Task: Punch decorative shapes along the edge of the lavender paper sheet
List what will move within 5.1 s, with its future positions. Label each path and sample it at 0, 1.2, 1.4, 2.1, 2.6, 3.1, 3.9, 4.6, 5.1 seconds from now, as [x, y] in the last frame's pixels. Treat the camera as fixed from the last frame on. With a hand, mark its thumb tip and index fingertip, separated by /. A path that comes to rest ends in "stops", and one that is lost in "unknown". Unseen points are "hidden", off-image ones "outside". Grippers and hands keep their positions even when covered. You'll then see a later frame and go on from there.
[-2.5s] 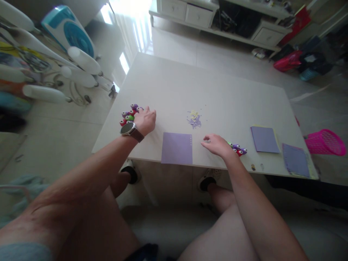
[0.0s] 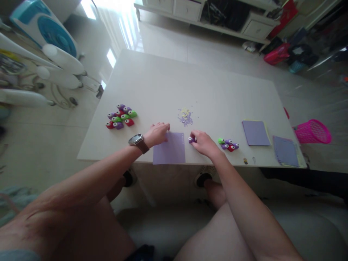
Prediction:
left hand: [166, 140]/[168, 132] [167, 136]/[170, 135] [167, 136]/[170, 134] [167, 136]/[171, 134] [177, 146]/[176, 140] [177, 147]/[176, 141] [187, 140]/[178, 140] [189, 140]/[177, 137] [183, 137]/[177, 137]
right hand: [194, 142]/[191, 141] [193, 142]/[190, 142] [193, 142]/[190, 142] [192, 143]/[188, 144] [193, 145]/[188, 145] [192, 144]/[187, 144] [187, 144]/[190, 143] stops

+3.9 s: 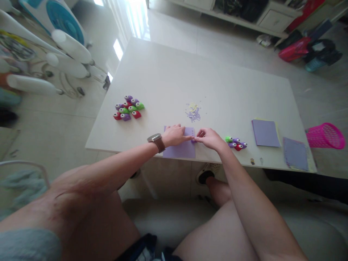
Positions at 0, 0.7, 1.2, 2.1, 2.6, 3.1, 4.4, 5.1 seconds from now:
lavender paper sheet: [179, 144] [179, 145] [179, 144] [178, 144] [177, 143] [177, 143] [173, 142] [174, 139]
purple craft punch: [194, 140] [193, 140] [194, 138] [206, 139] [205, 138] [205, 138] [201, 133] [203, 136]
left hand: [194, 136]/[184, 135] [196, 136]/[183, 132] [190, 133]/[183, 132] [184, 141]/[182, 134] [177, 139]/[179, 127] [177, 137]/[182, 128] [173, 136]/[177, 125] [174, 133]/[177, 127]
right hand: [193, 139]/[197, 139] [191, 140]/[196, 140] [193, 140]/[196, 137] [208, 140]/[205, 139] [206, 142]/[204, 138] [203, 142]/[201, 137] [200, 136]/[195, 129] [201, 131]/[195, 124]

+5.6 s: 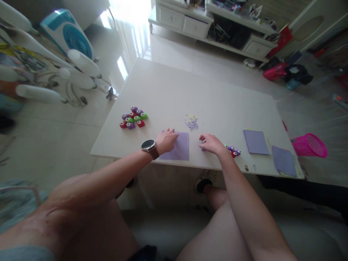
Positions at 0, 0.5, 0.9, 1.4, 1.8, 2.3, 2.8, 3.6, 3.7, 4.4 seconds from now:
purple craft punch: [203, 146] [202, 146] [202, 145] [201, 144] [204, 146] [217, 149] [219, 149] [224, 151] stops
red craft punch: [123, 125] [123, 125] [123, 125] [123, 125] [123, 125] hidden hidden [196, 140] [195, 143] [209, 141]
left hand: [172, 146]/[176, 142] [171, 147]/[178, 143] [172, 145]/[177, 143] [175, 142]/[178, 143] [173, 143]/[176, 134] [140, 122]/[139, 114] [135, 124]/[132, 119] [197, 144]/[196, 130] [197, 144]/[197, 130] [183, 151]/[190, 148]
right hand: [202, 145]/[199, 141] [203, 147]/[199, 146] [200, 148]/[199, 146] [201, 148]/[198, 146] [202, 148]/[200, 146] [219, 150]/[216, 150] [221, 151]/[217, 148] [189, 146]/[187, 136] [188, 145]/[186, 135] [202, 144]/[203, 140]

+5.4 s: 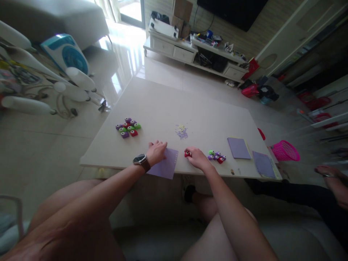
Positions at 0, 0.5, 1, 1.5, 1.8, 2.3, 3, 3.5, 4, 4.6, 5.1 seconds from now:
lavender paper sheet: [163, 163] [163, 165] [165, 162] [168, 158] stops
left hand: [165, 157]/[166, 150] [164, 155]/[167, 149] [163, 145]/[164, 147] stops

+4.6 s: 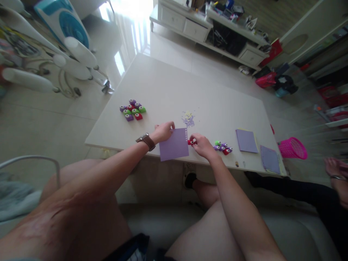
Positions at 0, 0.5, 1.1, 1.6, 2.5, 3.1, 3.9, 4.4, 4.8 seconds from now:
left hand: [171, 131]/[174, 130] [171, 131]/[174, 130] [172, 132]/[174, 131] [177, 144]/[178, 140] [178, 147]/[178, 143] [178, 147]/[178, 143] [189, 142]/[179, 141] [190, 142]/[178, 139] [185, 143]/[178, 139]
right hand: [195, 144]/[190, 143] [194, 144]/[190, 143] [193, 145]/[188, 144] [191, 147]/[187, 147] [188, 146]/[188, 145] stops

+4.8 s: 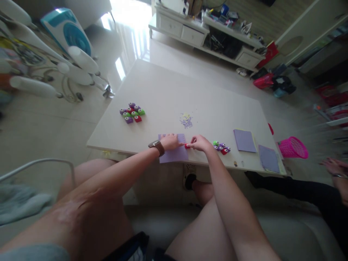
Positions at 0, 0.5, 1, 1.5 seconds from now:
left hand: [184, 144]/[177, 141] [177, 151]/[176, 143] stops
right hand: [187, 146]/[190, 146] [192, 147]/[189, 145] [194, 148]/[189, 144] [192, 145]/[190, 136]

